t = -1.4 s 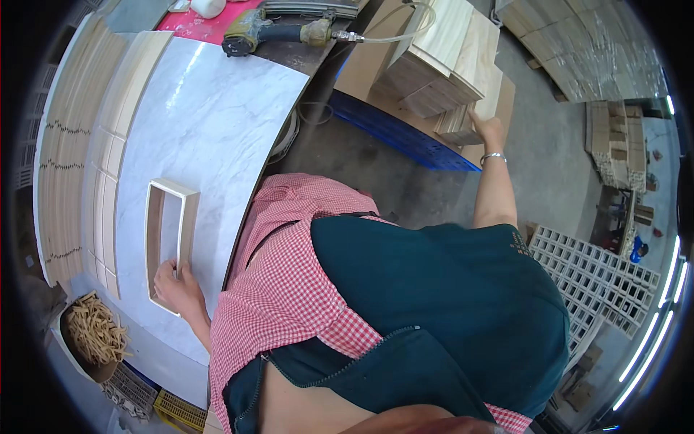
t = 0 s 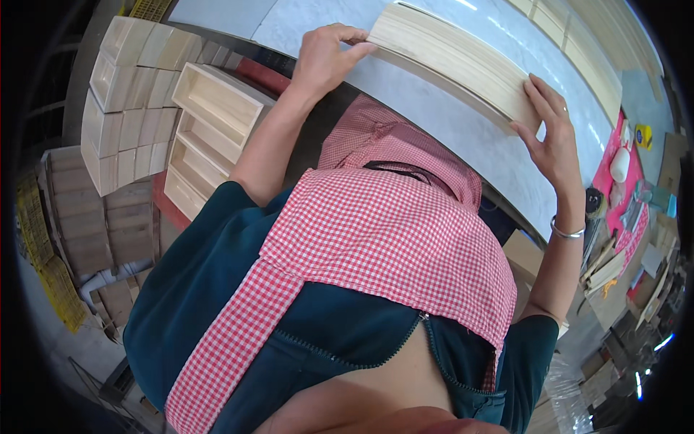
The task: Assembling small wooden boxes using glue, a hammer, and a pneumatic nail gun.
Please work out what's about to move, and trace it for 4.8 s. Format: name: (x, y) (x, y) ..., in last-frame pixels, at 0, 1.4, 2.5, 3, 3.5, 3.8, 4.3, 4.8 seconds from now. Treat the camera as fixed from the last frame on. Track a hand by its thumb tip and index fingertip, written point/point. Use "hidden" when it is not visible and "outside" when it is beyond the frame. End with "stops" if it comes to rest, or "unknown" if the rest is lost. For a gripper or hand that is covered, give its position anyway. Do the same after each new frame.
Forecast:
rectangular wooden box frame: (450, 74) (460, 64) (482, 87) stops
wide wooden panel: (455, 62) (457, 67) (480, 87) stops
narrow wooden strip: hidden hidden (610, 268) (538, 75) (502, 55) (500, 58) (503, 53) (493, 58)
left hand: (369, 47)/(362, 37) (365, 47)/(360, 41) (325, 42)/(321, 21) (472, 20)/outside (437, 15)/(436, 8) (435, 17)/(435, 10) (443, 12)/(448, 4) (431, 14)/(427, 12)
right hand: (515, 119)/(522, 81) (522, 144)/(522, 143) (593, 279)/(591, 283) (587, 154)/(589, 151) (560, 109)/(561, 104) (558, 110)/(559, 105) (562, 106)/(561, 101) (561, 110)/(560, 112)

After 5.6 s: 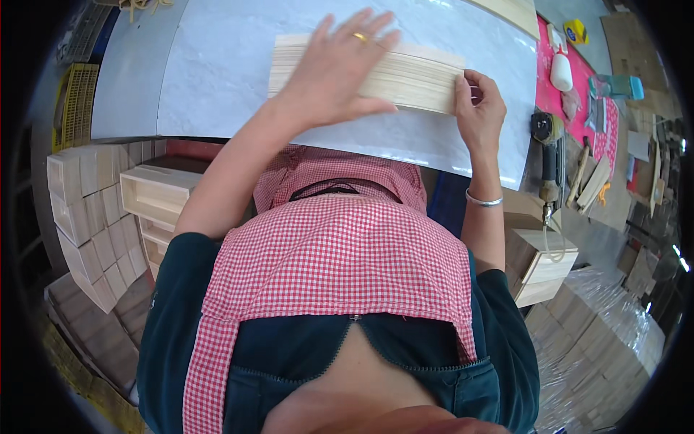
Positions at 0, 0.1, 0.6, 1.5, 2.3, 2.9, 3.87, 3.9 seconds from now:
left hand: (388, 96)/(393, 33) (406, 109)/(420, 47) (412, 112)/(425, 57) (406, 106)/(423, 49) (414, 104)/(432, 49) (412, 109)/(434, 54) stops
right hand: (460, 82)/(464, 76) (459, 81)/(464, 74) (457, 82)/(461, 75) (454, 86)/(458, 77) (454, 121)/(454, 117) (455, 83)/(457, 74) (455, 70)/(455, 67) (453, 74)/(455, 69)

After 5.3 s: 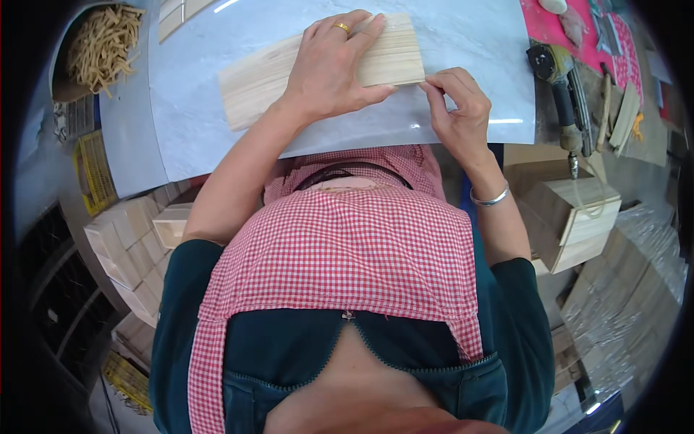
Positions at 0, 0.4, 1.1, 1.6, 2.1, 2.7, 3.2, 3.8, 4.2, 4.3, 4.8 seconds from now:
pneumatic nail gun: (561, 87) (554, 81) (530, 17) (484, 123) (480, 102) (472, 71) (460, 32) (452, 12) (515, 73) (520, 99) (556, 144)
left hand: (382, 83)/(384, 20) (394, 74)/(381, 16) (405, 76)/(385, 5) (409, 80)/(392, 14) (410, 75)/(386, 6) (407, 77)/(386, 5) (405, 77)/(386, 7) (407, 77)/(385, 6) (426, 89)/(418, 30) (464, 133)/(469, 102) (503, 180)/(510, 161)
right hand: (428, 87)/(427, 82) (544, 90)/(568, 81) (527, 39)/(540, 47) (480, 141)/(497, 140) (480, 121)/(497, 123) (477, 98)/(492, 108) (478, 62)/(496, 71) (471, 38)/(492, 50) (518, 81)/(529, 99) (525, 105)/(529, 123) (556, 144)/(546, 151)

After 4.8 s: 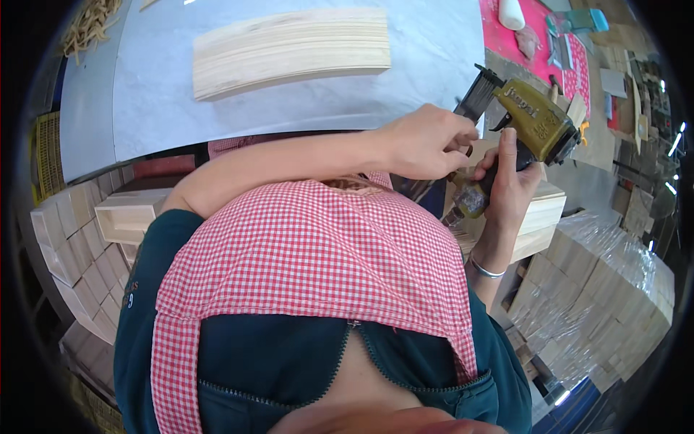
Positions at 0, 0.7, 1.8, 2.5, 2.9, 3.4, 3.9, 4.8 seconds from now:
pneumatic nail gun: (512, 128) (502, 112) (507, 108) (507, 108) (507, 108) (507, 108) (504, 106) (501, 110)
strip of metal nails: hidden hidden (531, 73) (500, 82) (493, 82) (494, 80) hidden hidden
left hand: (460, 165)/(465, 150) (442, 146)/(442, 142) (434, 143)/(439, 144) (435, 141)/(437, 144) (436, 142)/(437, 144) (431, 157)/(438, 140) (418, 180)/(434, 151) (367, 73)/(370, 25)
right hand: (511, 130)/(500, 139) (527, 111)/(523, 128) (536, 95)/(534, 98) (497, 99)/(499, 97) (484, 97)/(492, 92) (484, 92)/(495, 88) (514, 108)/(509, 114) (489, 133)/(499, 137)

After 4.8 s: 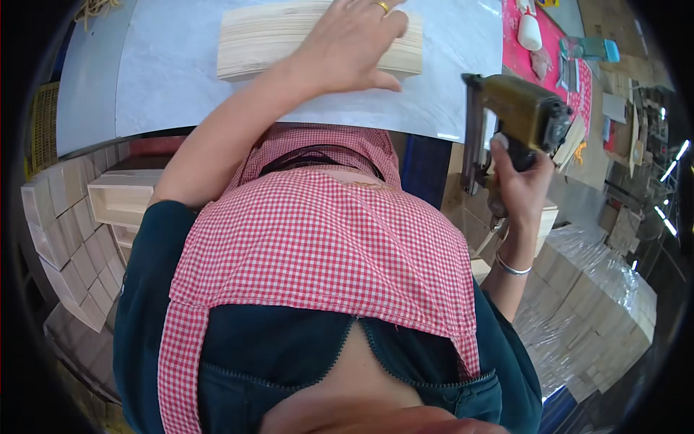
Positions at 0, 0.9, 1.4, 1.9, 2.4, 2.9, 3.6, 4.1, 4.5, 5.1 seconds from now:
rectangular wooden box frame: (320, 43) (323, 49) (322, 49) (321, 49) (338, 50) (377, 32) (381, 27) (364, 26) (360, 22) (356, 23)
wide wooden panel: (320, 41) (322, 49) (321, 48) (319, 49) (336, 49) (374, 30) (381, 25) (368, 23) (361, 14) (357, 16)
narrow wooden strip: (320, 8) (319, 10) (318, 11) (318, 12) (340, 13) hidden hidden hidden hidden hidden
pneumatic nail gun: (514, 125) (497, 84) (504, 64) (501, 50) (506, 64) (501, 91) (487, 83) (477, 75) (412, 72) (411, 79)
left hand: (396, 74)/(407, 29) (383, 72)/(383, 30) (383, 72)/(384, 30) (383, 72)/(385, 27) (296, 74)/(295, 24) (306, 70)/(302, 33) (323, 64)/(315, 29) (301, 73)/(301, 36) (310, 71)/(307, 28) (316, 67)/(312, 12)
right hand: (504, 146)/(511, 149) (476, 94)/(487, 110) (483, 69)/(494, 84) (480, 55)/(491, 66) (487, 63)/(496, 77) (483, 104)/(493, 116) (461, 90)/(472, 98) (443, 87)/(457, 88) (374, 101)/(390, 85) (368, 104)/(385, 101)

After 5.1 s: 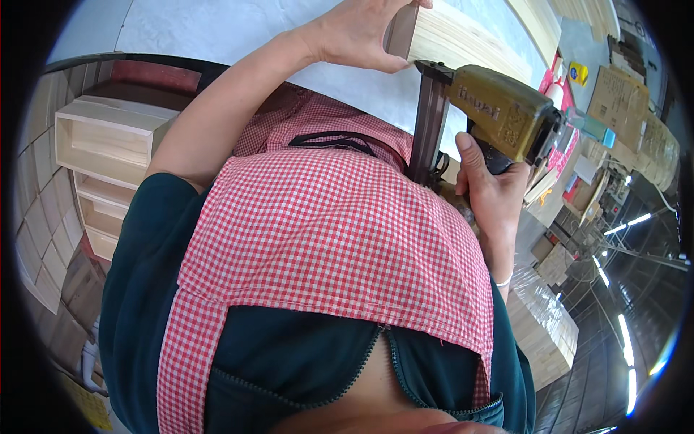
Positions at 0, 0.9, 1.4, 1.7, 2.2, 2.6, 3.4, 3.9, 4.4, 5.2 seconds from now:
rectangular wooden box frame: (455, 46) (449, 45) (452, 44) (451, 44) (444, 47) (444, 47) (455, 56) (454, 57) (455, 58) outside
wide wooden panel: (464, 43) (457, 46) (458, 44) (457, 46) (451, 51) (449, 51) (462, 62) (462, 63) (462, 63) outside
narrow wooden strip: hidden hidden hidden (469, 19) (468, 21) (467, 22) (475, 35) (477, 36) (476, 37) outside
pneumatic nail gun: (486, 125) (497, 85) (504, 81) (516, 75) (521, 49) (517, 50) (550, 94) (547, 85) (554, 103) (522, 135)
left hand: (402, 65)/(422, 11) (417, 65)/outside (417, 63)/outside (418, 63)/(421, 9) (415, 17)/outside (415, 18)/outside (445, 64)/(468, 29) (444, 71)/(470, 38) (443, 73)/(469, 37) (268, 18)/outside
right hand: (459, 139)/(465, 137) (473, 101)/(485, 100) (479, 101)/(490, 97) (495, 89)/(504, 89) (502, 62)/(511, 67) (499, 63)/(509, 68) (541, 96)/(542, 110) (533, 89)/(535, 102) (545, 100)/(545, 116) (519, 137)/(528, 138)

